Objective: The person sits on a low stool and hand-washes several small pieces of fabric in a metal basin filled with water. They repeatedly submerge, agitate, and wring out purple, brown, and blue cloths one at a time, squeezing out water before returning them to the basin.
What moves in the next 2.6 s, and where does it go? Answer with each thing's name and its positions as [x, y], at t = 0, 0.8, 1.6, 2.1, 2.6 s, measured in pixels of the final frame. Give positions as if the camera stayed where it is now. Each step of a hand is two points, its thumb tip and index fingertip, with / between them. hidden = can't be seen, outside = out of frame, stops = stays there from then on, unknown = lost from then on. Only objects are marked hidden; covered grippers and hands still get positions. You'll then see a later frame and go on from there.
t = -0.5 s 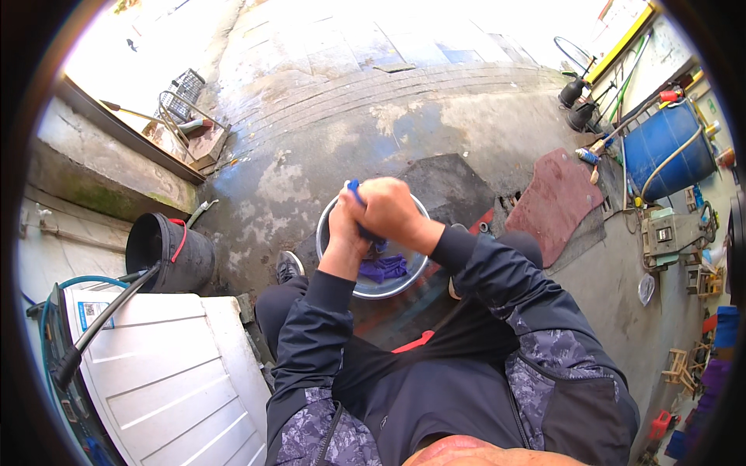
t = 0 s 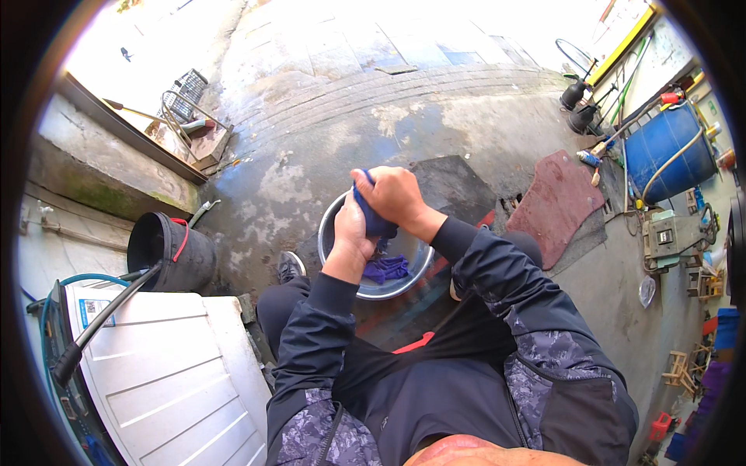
blue cloth: [373, 214] [373, 209] [390, 202] [360, 192] [348, 193]
left hand: [348, 188]/[368, 189] [349, 187]/[368, 187] [376, 176]/[392, 185] [344, 169]/[353, 171] [310, 176]/[323, 177]
right hand: [348, 185]/[367, 195] [350, 179]/[370, 192] [364, 160]/[384, 181] [375, 229]/[368, 201] [361, 204]/[363, 195]

